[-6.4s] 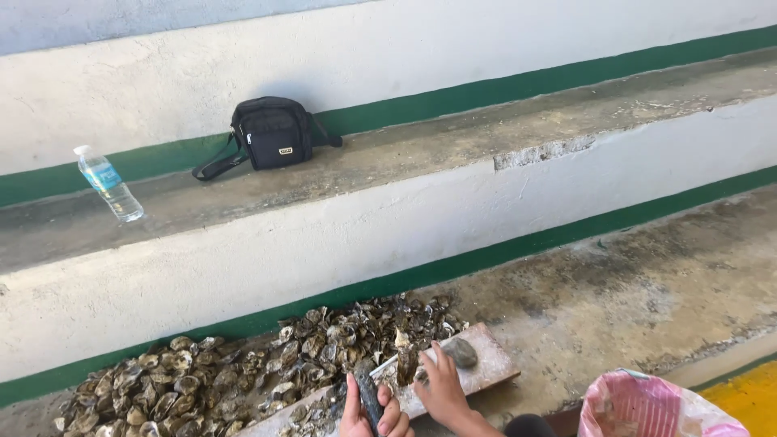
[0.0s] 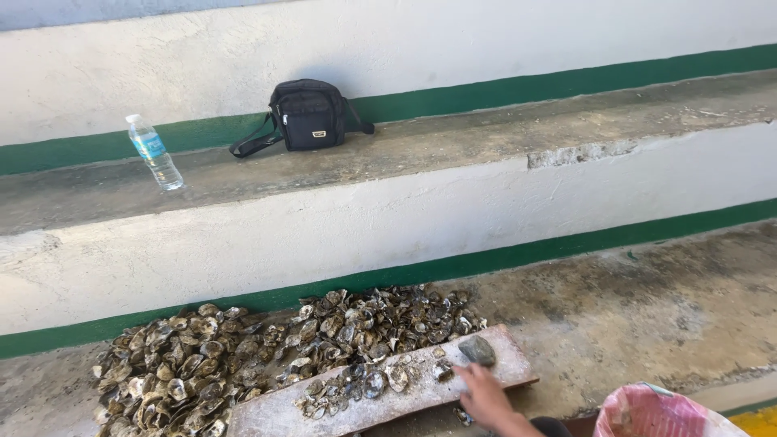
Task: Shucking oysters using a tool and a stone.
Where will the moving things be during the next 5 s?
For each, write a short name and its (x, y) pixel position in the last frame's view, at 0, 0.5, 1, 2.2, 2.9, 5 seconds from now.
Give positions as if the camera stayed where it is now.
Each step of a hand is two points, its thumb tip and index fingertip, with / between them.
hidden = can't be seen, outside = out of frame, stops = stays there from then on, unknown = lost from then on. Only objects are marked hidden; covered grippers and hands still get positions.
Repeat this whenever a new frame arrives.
dark-handled shucking tool with metal spike: hidden hidden (396, 420) (415, 398) (416, 390) outside
right hand: (465, 389)/(460, 368) (437, 381)/(439, 376) (441, 388)/(440, 374) (453, 406)/(435, 384) (453, 405)/(439, 385) (478, 369)/(482, 374)

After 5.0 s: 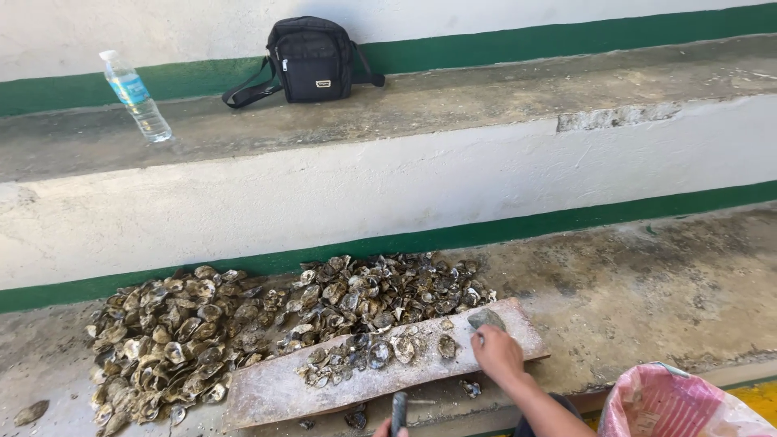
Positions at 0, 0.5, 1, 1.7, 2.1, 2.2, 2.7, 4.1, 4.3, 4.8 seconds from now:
dark-handled shucking tool with metal spike: (399, 413) (392, 405) (384, 397) (434, 352) stops
gray stone: (487, 322) (487, 322) (487, 322) (487, 322) (487, 322) (487, 322) (487, 330) (456, 333) (459, 336) (484, 331)
right hand: (475, 338)/(479, 343) (516, 339)/(541, 332) (516, 340)/(540, 349) (495, 348)/(525, 322) (493, 352)/(524, 326) (493, 352)/(524, 326) (487, 346)/(517, 320) (444, 352)/(449, 318) (447, 351)/(453, 320) (473, 338)/(482, 313)

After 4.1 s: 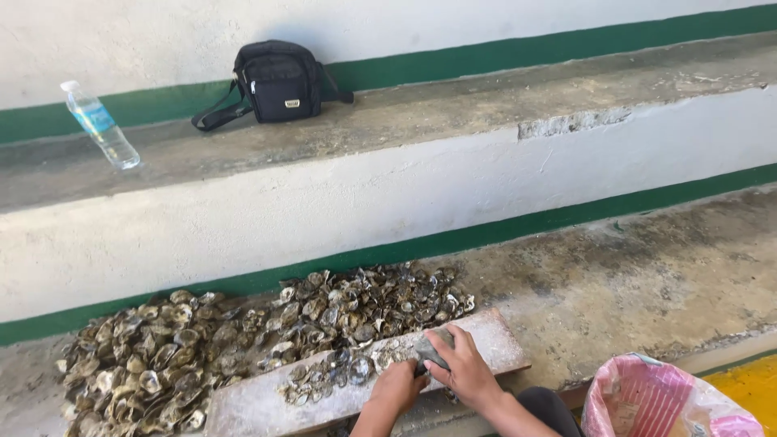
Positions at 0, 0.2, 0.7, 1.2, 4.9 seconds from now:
gray stone: (435, 348) (438, 352) (462, 345) (469, 338) (478, 355)
right hand: (428, 367)/(431, 332) (431, 365)/(434, 333) (456, 350)/(463, 324) (460, 340)/(472, 317) (429, 367)/(426, 347)

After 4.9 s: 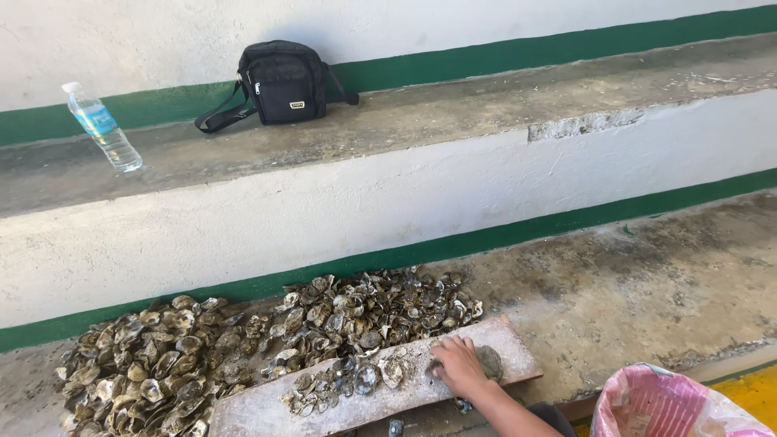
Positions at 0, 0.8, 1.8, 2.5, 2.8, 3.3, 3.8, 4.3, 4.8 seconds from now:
dark-handled shucking tool with metal spike: hidden (393, 414) (435, 367) (432, 368) (432, 366) (432, 363) (438, 362) (436, 360) (427, 359)
gray stone: (487, 362) (473, 353) (478, 355) (450, 338) (448, 343) (448, 341) (482, 335) (484, 354) (500, 347)
small round oyster: (435, 369) (447, 344) stops
right hand: (436, 374)/(432, 354) (463, 365)/(479, 329) (468, 367)/(483, 336) (440, 357)/(446, 318) (442, 356)/(448, 320) (441, 370)/(438, 333) (471, 344)/(485, 314) (474, 368)/(495, 326) (447, 366)/(475, 312)

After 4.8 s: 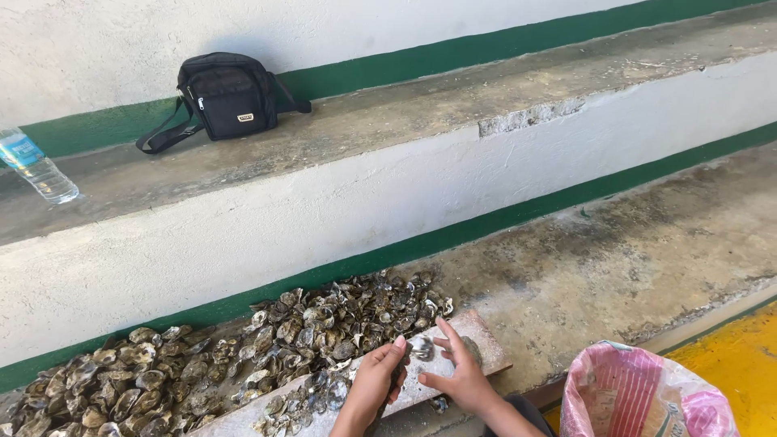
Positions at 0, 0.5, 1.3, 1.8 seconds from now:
dark-handled shucking tool with metal spike: (396, 374) (391, 396) (373, 400) (374, 404)
small round oyster: (421, 348) (450, 364) (429, 362) (450, 341)
left hand: (400, 341)/(403, 368) (375, 367)/(401, 391) (354, 375)/(384, 392) (350, 386)/(389, 394)
right hand: (417, 378)/(443, 318) (434, 390)/(438, 343) (416, 382)/(414, 346) (478, 326)/(429, 333)

